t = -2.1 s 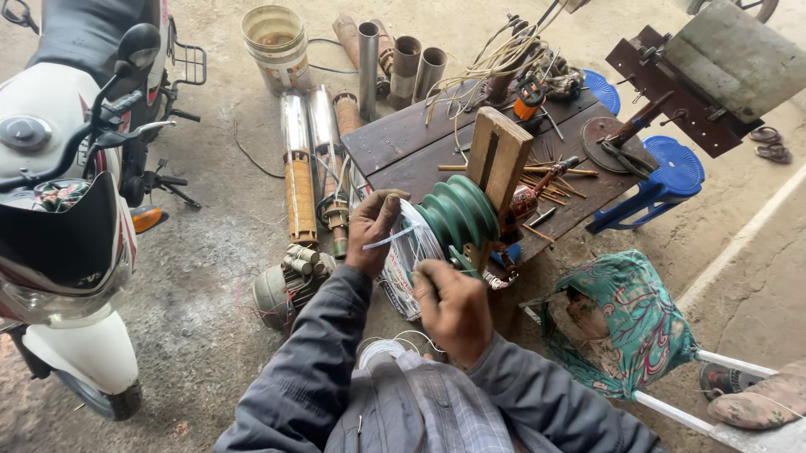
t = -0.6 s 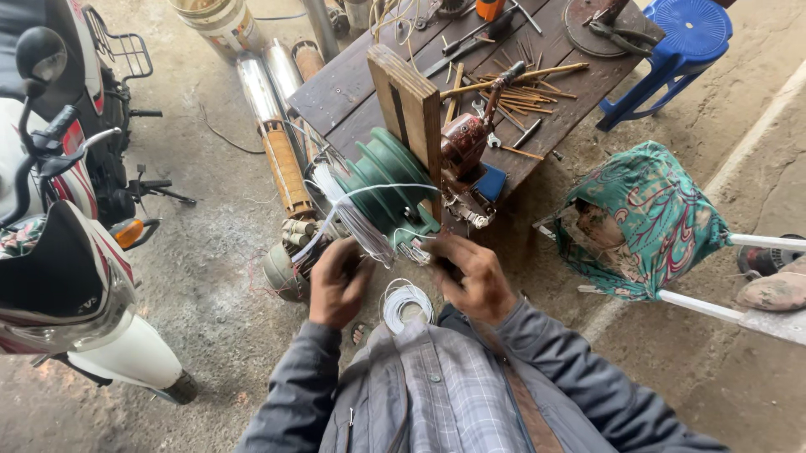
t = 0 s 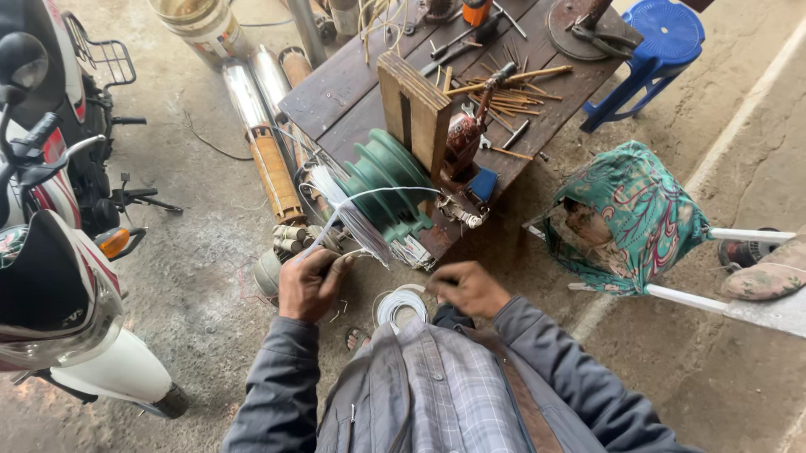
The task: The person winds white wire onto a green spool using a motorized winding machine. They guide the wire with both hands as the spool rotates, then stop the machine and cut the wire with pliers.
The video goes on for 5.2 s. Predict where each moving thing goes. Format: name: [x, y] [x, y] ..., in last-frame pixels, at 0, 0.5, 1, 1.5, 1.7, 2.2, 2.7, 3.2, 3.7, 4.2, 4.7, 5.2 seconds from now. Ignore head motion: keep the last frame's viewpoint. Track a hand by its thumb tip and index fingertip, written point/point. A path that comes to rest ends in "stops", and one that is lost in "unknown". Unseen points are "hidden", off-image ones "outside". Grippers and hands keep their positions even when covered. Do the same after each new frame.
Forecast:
green winding spool on wooden arm: [388, 189] [388, 189] [374, 179] [346, 183] [342, 184] [328, 181] [330, 173] [322, 174] [259, 155] [238, 135] [259, 128] [269, 121]
white wire: [409, 279] [458, 261] [428, 233] [395, 251] [383, 247] [414, 242] [378, 246] [400, 281] [367, 308] [325, 345] [269, 435] [269, 435]
left hand: [350, 256]/[340, 261] [356, 278]/[339, 228] [401, 282]/[378, 238] [386, 278]/[368, 238] [371, 311]/[368, 263] [361, 298]/[343, 246] [361, 293]/[344, 249] [367, 296]/[350, 245] [317, 272]/[284, 235] [274, 269]/[245, 217] [296, 253]/[268, 219] [311, 242]/[278, 217]
right hand: [430, 289]/[426, 287] [480, 261]/[475, 263] [414, 205]/[430, 210] [397, 236]/[397, 225] [381, 227]/[391, 229] [436, 254]/[431, 242] [402, 261]/[395, 245] [418, 281]/[409, 258] [403, 282]/[357, 240] [361, 282]/[318, 237] [397, 309]/[389, 264] outside

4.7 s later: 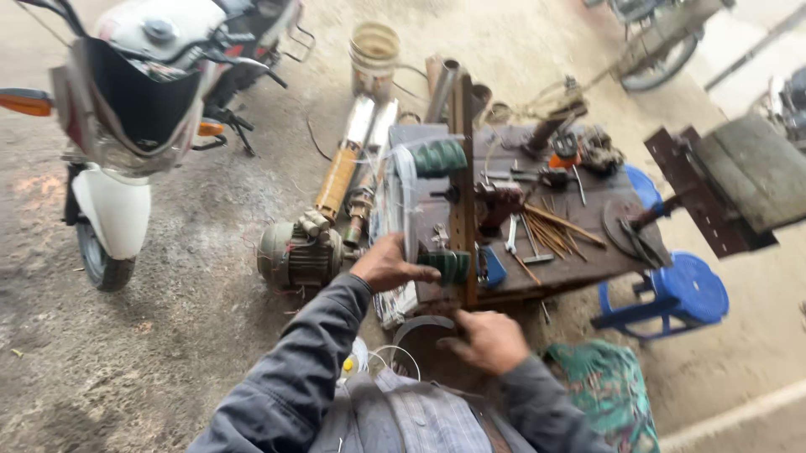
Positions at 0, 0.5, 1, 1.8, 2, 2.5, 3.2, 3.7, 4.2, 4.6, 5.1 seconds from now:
green winding spool on wooden arm: [441, 210] [441, 210] [442, 193] [423, 215] [406, 203] [398, 197] [397, 205] [401, 146] [400, 167] [407, 137] [403, 194]
metal crank handle: [544, 179] hidden hidden [524, 188] [518, 187] [514, 171] [513, 156] [504, 144] [502, 141] [493, 142] [486, 156]
white wire: [397, 352] [397, 352] [397, 352] [397, 352] [397, 352] [405, 301] [422, 269] [445, 289] [430, 316] [433, 324] [431, 335]
left hand: [435, 279]/[425, 254] [437, 279]/[425, 256] [429, 259]/[428, 238] [409, 261]/[398, 237] [383, 257]/[370, 230] [413, 308]/[382, 287] [412, 297]/[406, 268] [435, 323]/[433, 296] [424, 340]/[425, 318] [428, 351]/[431, 329] [426, 361]/[429, 342]
right hand: [444, 343]/[454, 318] [444, 135]/[456, 133] [362, 199]/[366, 198] [531, 183]/[534, 182] [523, 177]/[529, 181] [518, 160]/[524, 168] [516, 146]/[523, 152] [511, 136]/[516, 144] [504, 127]/[509, 135] [493, 123]/[497, 140] [481, 134]/[482, 155]

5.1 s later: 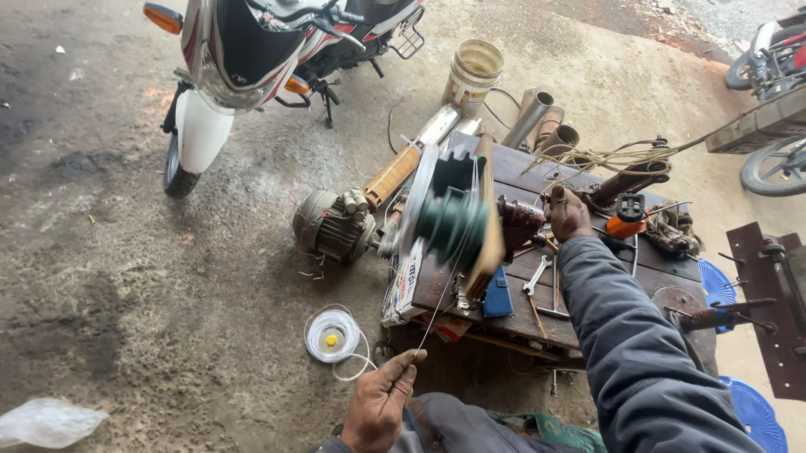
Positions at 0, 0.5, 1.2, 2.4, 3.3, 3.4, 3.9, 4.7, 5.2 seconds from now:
green winding spool on wooden arm: [453, 210] [452, 207] [478, 170] [474, 173] [464, 194] [455, 228] [475, 183] [463, 202] [480, 197]
metal crank handle: [548, 201] [540, 241] [527, 257] [549, 276] [573, 227] [573, 224] [560, 215] [537, 262] [524, 284]
white wire: [421, 345] [425, 347] [427, 352] [427, 360] [424, 369] [423, 367] [427, 369] [427, 375] [429, 379]
left hand: [411, 372]/[422, 356] [419, 371]/[428, 355] [419, 375]/[429, 358] [422, 382]/[432, 367] [419, 390]/[429, 375] [418, 391]/[428, 375] [421, 390]/[430, 375] [422, 393]/[430, 378] [423, 397]/[433, 383]
right hand: [550, 178]/[544, 200] [520, 217]/[520, 205] [524, 243]/[516, 252] [560, 275]/[560, 310] [599, 201]/[593, 227] [597, 193]/[595, 220] [576, 177]/[573, 199] [517, 245]/[515, 243] [526, 273]/[518, 288]

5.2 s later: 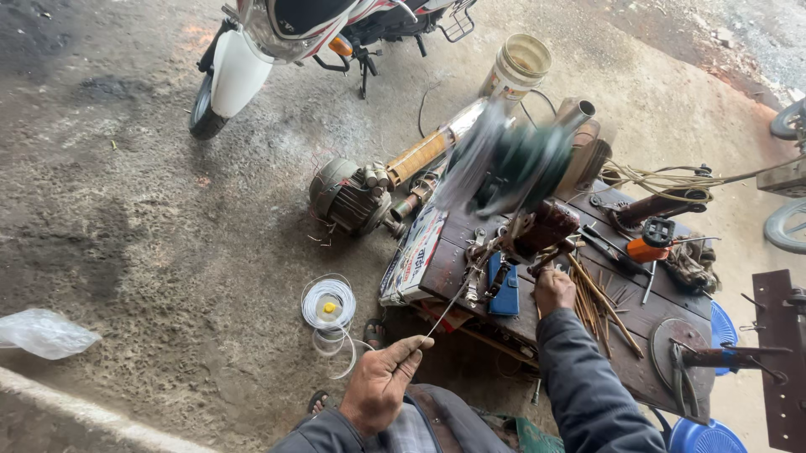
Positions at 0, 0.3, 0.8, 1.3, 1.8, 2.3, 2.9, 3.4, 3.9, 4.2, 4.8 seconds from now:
green winding spool on wooden arm: [514, 166] [510, 178] [496, 172] [502, 185] [500, 175] [495, 176] [498, 169] [515, 156] [485, 195] [490, 185] [487, 199]
metal crank handle: [542, 268] [543, 282] [570, 279] [605, 251] [606, 212] [580, 215] [549, 256] [541, 283] [573, 274] [601, 257] [605, 213]
right hand: [547, 256]/[534, 271] [551, 275]/[535, 292] [592, 273]/[583, 311] [643, 225]/[629, 265] [646, 176]/[627, 198] [590, 178]/[584, 203] [531, 258]/[543, 251] [548, 271]/[534, 289] [592, 268]/[581, 293] [627, 236]/[618, 269] [645, 172]/[625, 209]

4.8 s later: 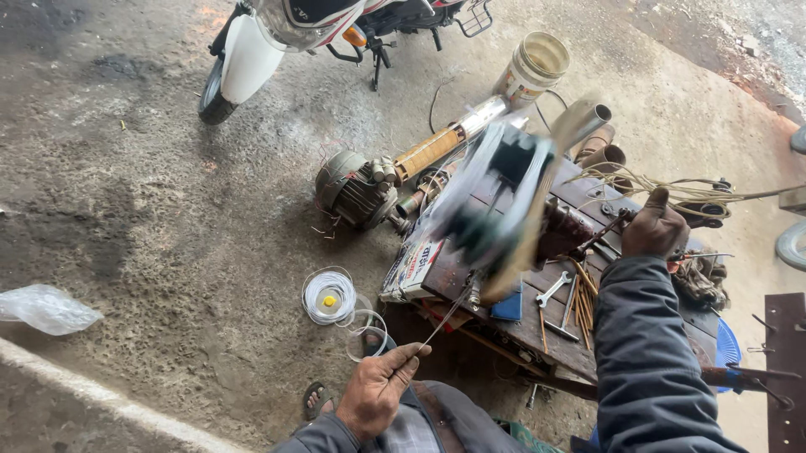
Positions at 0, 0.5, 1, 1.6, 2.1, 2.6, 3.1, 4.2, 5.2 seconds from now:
green winding spool on wooden arm: [497, 199] [496, 201] [504, 173] [499, 179] [512, 169] [509, 198] [504, 185] [511, 169] [512, 173]
metal crank handle: [620, 220] [592, 222] [565, 254] [550, 293] [592, 281] [625, 242] [609, 218] [548, 271] [588, 282]
right hand: [665, 180]/[640, 217] [595, 183]/[593, 222] [537, 265]/[552, 253] [565, 283]/[546, 308] [626, 263]/[606, 305] [670, 212]/[641, 239] [651, 173]/[625, 216] [549, 255]/[544, 273] [632, 267]/[605, 295]

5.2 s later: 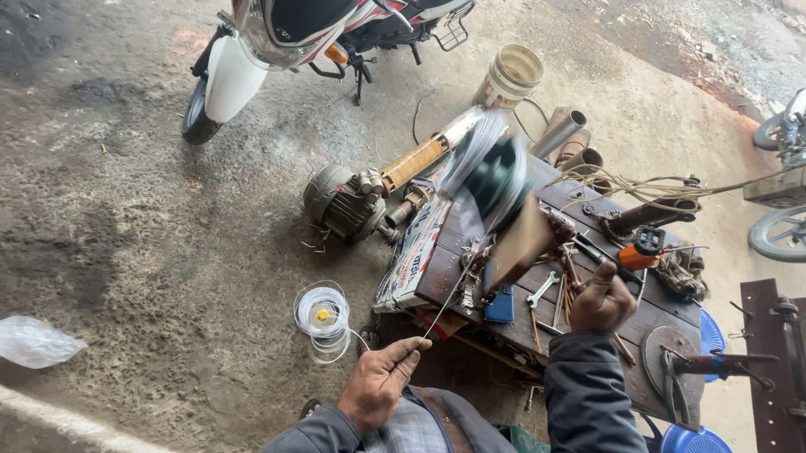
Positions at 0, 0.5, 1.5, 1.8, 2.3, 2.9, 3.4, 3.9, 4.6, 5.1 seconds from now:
green winding spool on wooden arm: [494, 179] [507, 165] [475, 213] [475, 200] [479, 198] [484, 196] [479, 194] [490, 192] [471, 181] [474, 184]
metal crank handle: [573, 279] [594, 263] [600, 248] [599, 255] [600, 258] [600, 261] [602, 256] [604, 244] [600, 225] [600, 228]
white wire: [427, 333] [427, 330] [413, 334] [385, 352] [393, 351] [387, 364] [383, 365] [440, 300] [461, 250] [430, 256]
left hand: [416, 355]/[431, 346] [418, 351]/[431, 342] [402, 352]/[410, 344] [378, 365]/[383, 360] [384, 365]/[390, 356] [375, 378]/[382, 373] [372, 380]/[381, 377] [428, 318]/[441, 313] [450, 268]/[464, 264] [425, 270]/[436, 268]
right hand: [613, 262]/[590, 291] [637, 232]/[631, 233] [651, 218]/[636, 220] [650, 226]/[639, 227] unknown

